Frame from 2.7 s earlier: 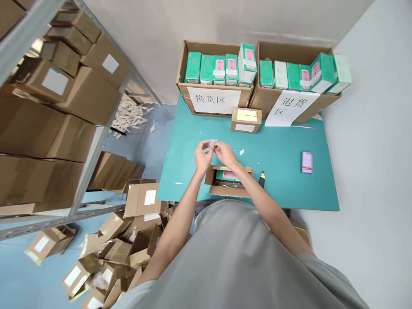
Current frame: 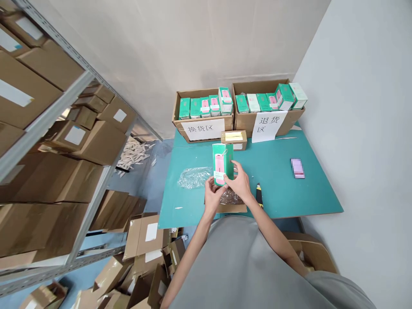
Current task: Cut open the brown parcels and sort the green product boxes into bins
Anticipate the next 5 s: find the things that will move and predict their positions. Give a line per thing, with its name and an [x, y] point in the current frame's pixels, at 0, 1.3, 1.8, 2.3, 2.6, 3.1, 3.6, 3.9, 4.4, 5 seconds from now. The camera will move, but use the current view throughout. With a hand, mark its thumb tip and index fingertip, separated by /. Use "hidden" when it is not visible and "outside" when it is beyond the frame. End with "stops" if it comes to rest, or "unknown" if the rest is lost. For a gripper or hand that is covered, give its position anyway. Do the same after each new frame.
green product box with pink picture: [223, 164] [222, 165] [223, 165] [227, 166] [223, 167] [226, 167] [227, 171] [229, 166] [219, 181] [234, 162]
left hand: [226, 184]/[215, 177] [225, 183]/[213, 179] [221, 182]/[215, 178] [222, 184]/[218, 180] [225, 185]/[217, 180] [223, 185]/[218, 182] [230, 192]/[215, 179] [215, 180]/[214, 181] [210, 173]/[218, 175] [221, 176]/[219, 173]
right hand: [224, 175]/[230, 161] [221, 176]/[231, 162] [226, 174]/[231, 162] [230, 172]/[234, 164] [225, 173]/[232, 162] [227, 173]/[234, 159] [228, 167]/[240, 151] [229, 168]/[240, 152] [222, 194]/[225, 191] [238, 156]/[244, 150]

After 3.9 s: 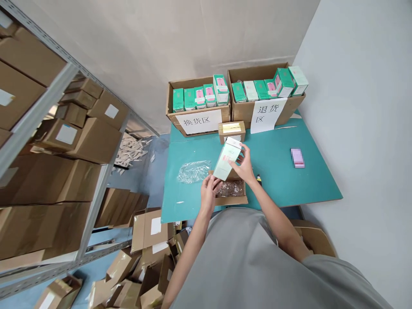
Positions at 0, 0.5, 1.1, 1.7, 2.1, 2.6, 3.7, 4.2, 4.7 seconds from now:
clear plastic wrap: [194, 172] [194, 172] [194, 172] [194, 172] [194, 172] [194, 172] [194, 172] [197, 175] [220, 178]
green product box with pink picture: [227, 159] [217, 175] [230, 155] [226, 160] [235, 155] [235, 138] [207, 88] stops
left hand: [213, 174]/[213, 174] [208, 166]/[216, 169] [219, 170]/[217, 166] [227, 145]/[222, 142] [229, 148]/[225, 151] [232, 136]/[228, 138] [201, 119]/[198, 118] [197, 179]/[198, 178] [225, 186]/[223, 180]
right hand: [227, 160]/[237, 143] [221, 187]/[223, 184] [236, 148]/[242, 141] [234, 163]/[225, 166] [243, 147]/[239, 148] [241, 129]/[239, 129] [214, 117]/[211, 109] [228, 161]/[226, 159] [219, 181]/[217, 171]

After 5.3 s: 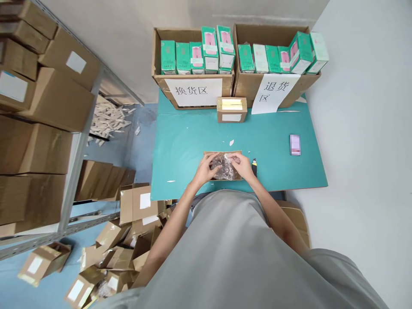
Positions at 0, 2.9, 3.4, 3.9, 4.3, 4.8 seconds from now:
clear plastic wrap: [223, 166] [127, 302] outside outside hidden hidden
opened brown cardboard box: [223, 167] [142, 284] outside outside outside hidden
left hand: [220, 166]/[220, 153] outside/[112, 307] unknown
right hand: [230, 159]/[227, 158] [141, 280]/[148, 271] unknown

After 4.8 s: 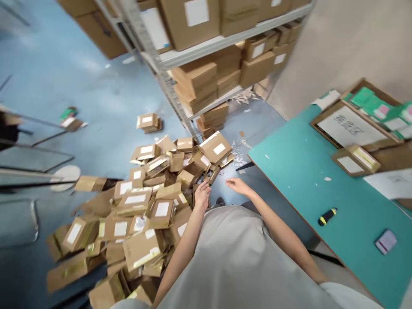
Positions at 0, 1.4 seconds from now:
left hand: [212, 188]/[207, 182] [321, 243]/[324, 237]
right hand: [225, 185]/[223, 184] [318, 256]/[313, 252]

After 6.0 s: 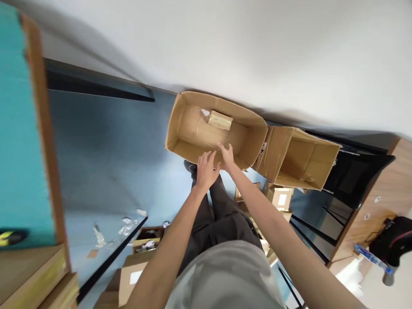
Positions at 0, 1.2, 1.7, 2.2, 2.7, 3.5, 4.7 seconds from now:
taped brown parcel: [220, 120] [212, 141] [149, 224] outside outside outside outside
left hand: [223, 163]/[217, 149] [222, 178]/[222, 170] [152, 228]/[145, 220] outside unknown
right hand: [217, 143]/[229, 142] [218, 152]/[225, 134] [168, 230]/[167, 190] outside outside outside unknown

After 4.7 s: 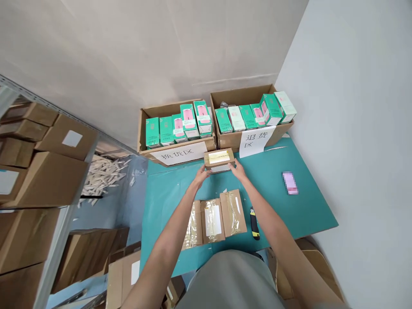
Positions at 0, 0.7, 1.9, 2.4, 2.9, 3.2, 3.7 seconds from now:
brown parcel with yellow tape and white label: [220, 160] [205, 211] [202, 172] [200, 159] [202, 200] [210, 230] [215, 231]
taped brown parcel: [192, 226] [192, 226] [189, 191] [189, 179] [191, 171] stops
taped brown parcel with white top label: [212, 220] [212, 220] [209, 188] [208, 176] [209, 167] stops
taped brown parcel: [233, 213] [233, 213] [228, 174] [224, 163] stops
left hand: [214, 168]/[210, 161] [188, 239]/[183, 223] [203, 200]/[178, 190] [202, 183]/[180, 170] [192, 215]/[182, 202] [201, 244]/[195, 229] [193, 250]/[196, 242]
right hand: [228, 162]/[233, 157] [229, 231]/[229, 211] [219, 196]/[237, 176] [213, 181]/[227, 161] [212, 210]/[219, 190] [215, 241]/[222, 222] [231, 243]/[230, 236]

